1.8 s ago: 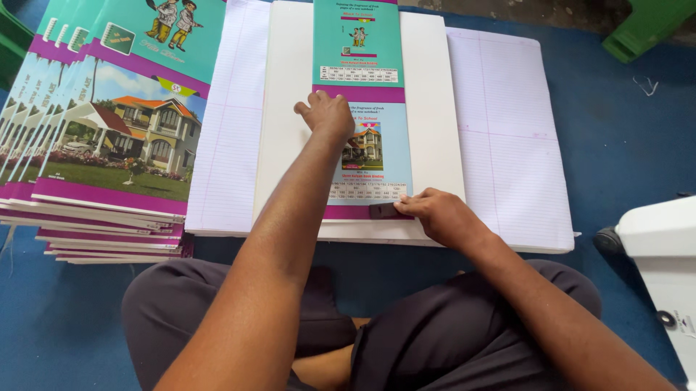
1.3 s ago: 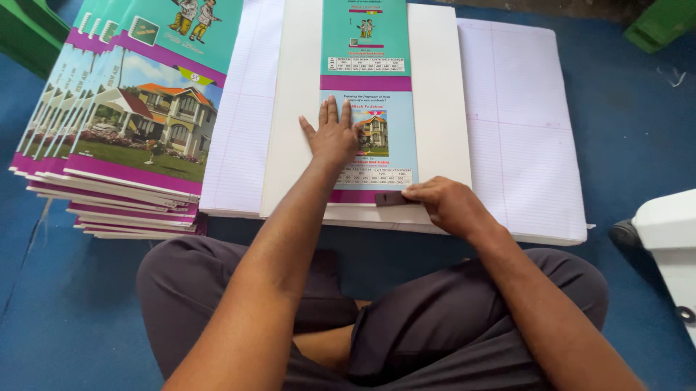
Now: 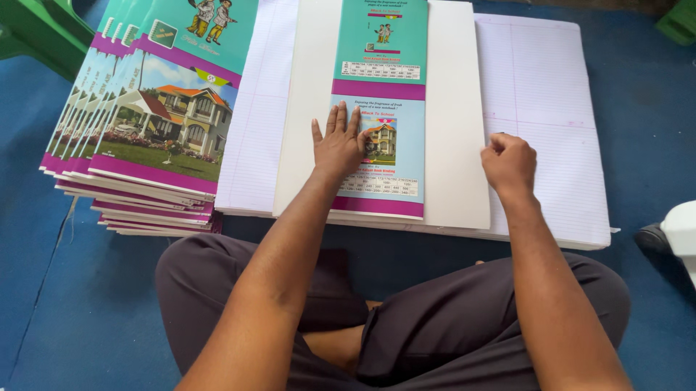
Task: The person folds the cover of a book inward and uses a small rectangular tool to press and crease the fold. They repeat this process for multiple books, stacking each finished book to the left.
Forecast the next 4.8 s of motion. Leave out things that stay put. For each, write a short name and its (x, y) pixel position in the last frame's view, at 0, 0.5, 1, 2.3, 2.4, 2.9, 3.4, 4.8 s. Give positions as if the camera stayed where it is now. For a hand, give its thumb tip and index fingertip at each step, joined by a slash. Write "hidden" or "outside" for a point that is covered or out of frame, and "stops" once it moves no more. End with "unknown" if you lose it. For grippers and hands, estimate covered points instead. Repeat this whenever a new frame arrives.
teal and purple book cover, white inside: (380, 92) (377, 93) (375, 92) (364, 71) (356, 62) (300, 74) (257, 63) (188, 83)
teal and purple book cover, white inside: (451, 103) (451, 103) (451, 103) (451, 103) (451, 103) (382, 110) (379, 111) (364, 111)
left hand: (365, 130)/(356, 107) (366, 131)/(355, 105) (373, 137)/(357, 118) (387, 112)/(374, 88) (373, 101)/(361, 76) (281, 74)/(277, 54) (217, 81)/(201, 50) (213, 124)/(201, 99)
right hand: (484, 151)/(490, 138) (426, 159)/(434, 151) (417, 158)/(417, 156) (445, 143)/(444, 140) (451, 145)/(453, 138) (460, 152)/(484, 154) (462, 153)/(482, 156) (473, 156)/(499, 147)

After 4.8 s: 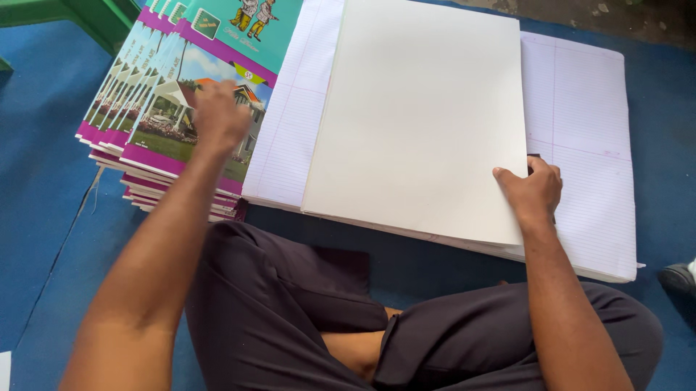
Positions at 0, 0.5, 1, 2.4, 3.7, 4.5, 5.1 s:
teal and purple book cover, white inside: (422, 117) (434, 114) (445, 121) (471, 114) (426, 88) (406, 93) (404, 95)
left hand: (240, 110)/(230, 84) (324, 131)/(311, 114) (329, 130)/(318, 112) (369, 145)/(365, 130) (398, 119)/(389, 128) (384, 128)/(372, 120) (375, 125)/(373, 121)
right hand: (496, 173)/(523, 167) (515, 156)/(523, 145) (521, 156)/(521, 149) (455, 154)/(472, 121) (452, 111)/(471, 82) (442, 121)/(459, 91) (443, 123)/(463, 93)

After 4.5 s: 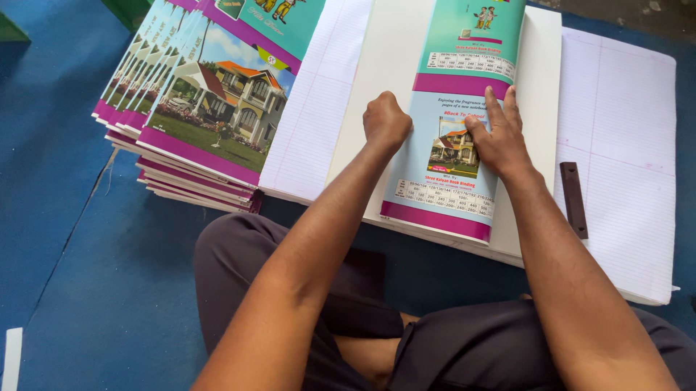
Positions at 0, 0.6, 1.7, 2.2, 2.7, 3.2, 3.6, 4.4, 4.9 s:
dark brown rectangular creasing tool: (574, 200) (574, 200) (574, 200) (574, 200) (574, 200) (574, 200) (574, 200) (581, 135) (511, 121)
teal and purple book cover, white inside: (462, 89) (465, 91) (462, 98) (461, 104) (461, 108) stops
left hand: (407, 122)/(395, 113) (398, 118)/(396, 115) (413, 119)/(416, 120) (435, 159)/(429, 129) (426, 155)/(442, 90) (424, 157)/(437, 97) (424, 153)/(438, 100) (426, 157)/(437, 97) (422, 159)/(436, 98)
right hand: (469, 119)/(490, 88) (470, 120)/(493, 90) (461, 127)/(484, 97) (457, 133)/(478, 106) (454, 140)/(475, 113) (457, 139)/(484, 109) (539, 144)/(555, 126) (561, 154)/(570, 135) (513, 149)/(493, 135)

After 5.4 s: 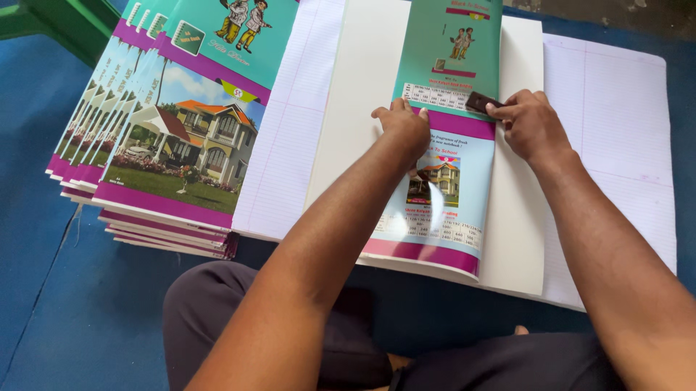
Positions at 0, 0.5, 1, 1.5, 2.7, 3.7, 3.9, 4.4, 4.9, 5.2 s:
dark brown rectangular creasing tool: (486, 105) (489, 69) (495, 40) (501, 26) (494, 92) (474, 148) (469, 158) (464, 190) (463, 222) (459, 234)
teal and purple book cover, white inside: (446, 124) (444, 133) (445, 144) (446, 151) (439, 123) (433, 109) stops
left hand: (410, 175)/(425, 107) (410, 188)/(424, 115) (406, 192)/(424, 121) (410, 207)/(424, 128) (412, 178)/(410, 109) (405, 161)/(407, 109) (405, 159)/(407, 108) (405, 159)/(408, 107) (403, 159)/(405, 106) (400, 146)/(402, 124)
right hand: (500, 118)/(489, 114) (496, 83)/(494, 80) (500, 55)/(498, 50) (508, 49)/(505, 30) (515, 106)/(496, 92) (492, 161)/(469, 143) (492, 171)/(466, 153) (488, 195)/(461, 181) (483, 229)/(460, 211) (481, 240)/(461, 220)

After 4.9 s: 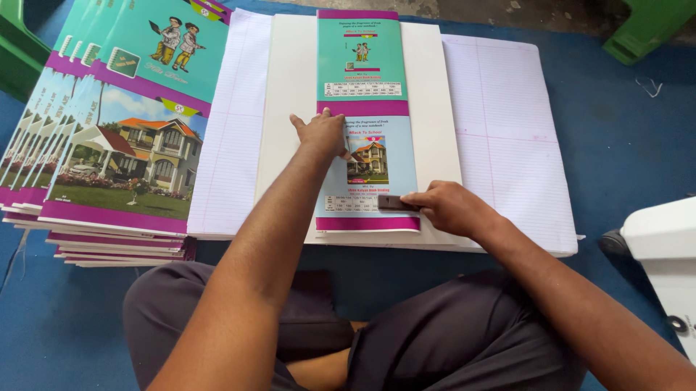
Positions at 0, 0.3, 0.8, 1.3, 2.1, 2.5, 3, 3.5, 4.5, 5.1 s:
dark brown rectangular creasing tool: (399, 202) (399, 215) (398, 225) (442, 168) (479, 160) stops
teal and purple book cover, white inside: (364, 111) (364, 111) (359, 109) (357, 110) (354, 112) (357, 112) (358, 111) (342, 87) (227, 82) (155, 82)
teal and purple book cover, white inside: (287, 109) (287, 109) (287, 109) (287, 109) (287, 109) (287, 109) (287, 109) (287, 109) (356, 132) (352, 126)
left hand: (348, 161)/(342, 115) (343, 150)/(342, 131) (337, 140)/(337, 125) (341, 150)/(336, 124) (408, 170)/(374, 127) (407, 168)/(381, 134) (398, 143)/(386, 139) (358, 114)/(358, 118) (174, 86)/(176, 61) (106, 107)/(94, 73)
right hand: (424, 211)/(402, 198) (425, 221)/(405, 206) (425, 226)/(404, 210) (450, 182)/(442, 160) (465, 173)/(472, 160) (438, 172)/(454, 160) (439, 169)/(446, 165) (441, 166)/(451, 159) (449, 167)/(459, 160) (458, 171)/(466, 165)

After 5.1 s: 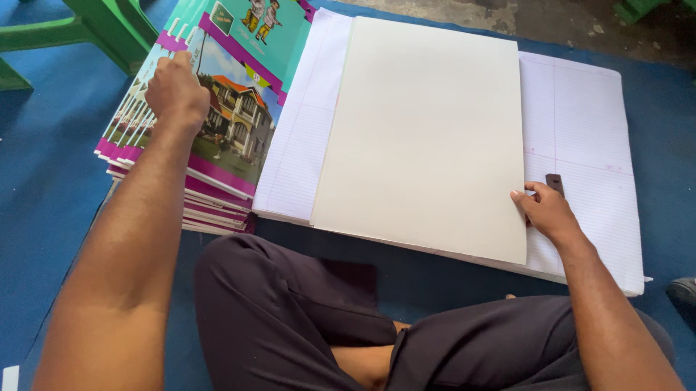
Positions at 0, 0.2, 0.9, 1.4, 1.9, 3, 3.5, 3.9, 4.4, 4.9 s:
teal and purple book cover, white inside: (426, 133) (427, 133) (432, 135) (432, 134) (428, 136) (458, 135) (467, 139) (455, 138) (447, 133) (446, 108)
left hand: (191, 89)/(187, 57) (200, 97)/(191, 64) (321, 144)/(317, 127) (320, 146)/(315, 139) (325, 156)/(327, 152) (354, 164)/(346, 149) (357, 170)/(351, 145) (362, 161)/(354, 146) (364, 159)/(363, 157) (384, 153)/(389, 143)
right hand: (512, 193)/(520, 189) (514, 196)/(520, 192) (522, 187)/(528, 184) (520, 186)/(516, 181) (516, 186)/(512, 181) (559, 171)/(554, 165) (567, 159)/(556, 154) (539, 146)/(522, 131) (472, 155)/(466, 126) (426, 163)/(422, 140)

